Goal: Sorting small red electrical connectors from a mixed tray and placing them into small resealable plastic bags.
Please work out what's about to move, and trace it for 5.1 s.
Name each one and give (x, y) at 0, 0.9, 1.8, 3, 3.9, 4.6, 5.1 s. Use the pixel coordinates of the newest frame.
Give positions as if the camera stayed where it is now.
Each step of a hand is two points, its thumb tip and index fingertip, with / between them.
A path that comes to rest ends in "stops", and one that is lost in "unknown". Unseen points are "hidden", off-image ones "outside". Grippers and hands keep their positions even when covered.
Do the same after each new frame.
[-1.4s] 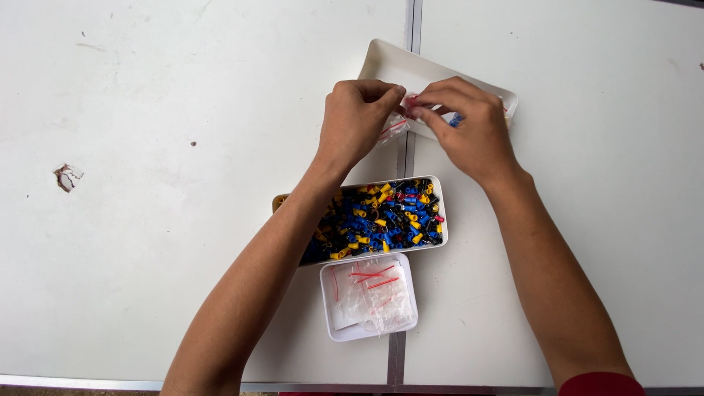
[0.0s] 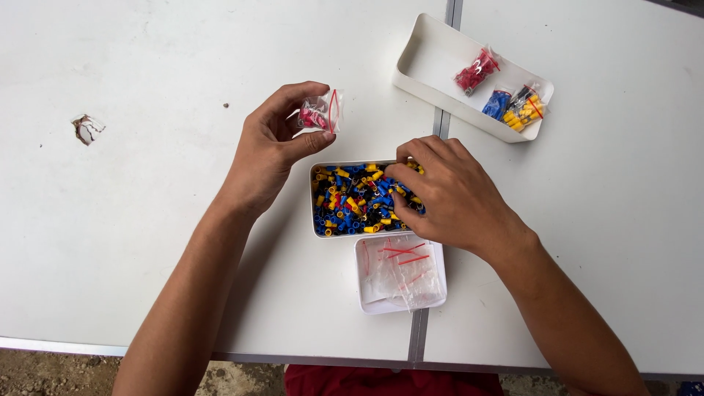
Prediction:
small clear zip bag partly filled with red connectors: (320, 113) (325, 120) (359, 152) (375, 178) (345, 141) (357, 151) (358, 151)
left hand: (331, 137)/(323, 85) (336, 142)/(330, 93) (364, 172)/(365, 135) (383, 195)/(382, 167) (356, 149)/(352, 133) (358, 162)/(361, 140) (359, 157)/(360, 139)
right hand: (397, 193)/(395, 180) (379, 185)/(376, 182) (404, 171)/(395, 161) (385, 176)/(386, 157) (370, 201)/(367, 202) (389, 160)/(391, 153) (391, 161)/(396, 154)

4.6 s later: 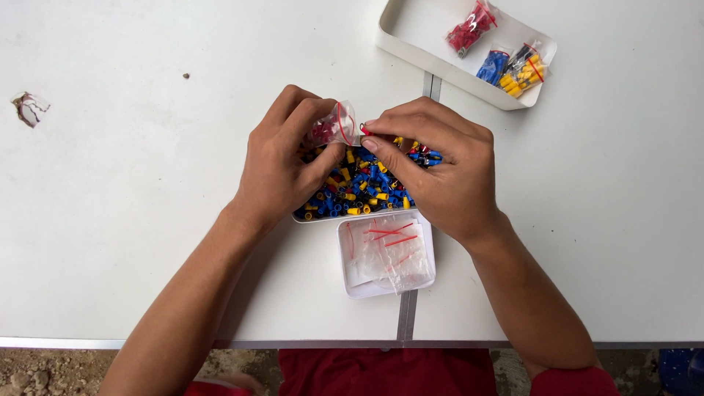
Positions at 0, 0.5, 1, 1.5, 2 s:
small clear zip bag partly filled with red connectors: (333, 125) (334, 126) (336, 133) (341, 145) (312, 126)
left hand: (336, 137)/(337, 113) (335, 133)/(336, 111) (338, 144)/(338, 120) (355, 147)/(347, 129) (325, 130)/(318, 121)
right hand: (367, 136)/(368, 128) (369, 136)/(374, 129) (373, 130)/(378, 128) (352, 144)/(356, 143) (359, 148)/(358, 149)

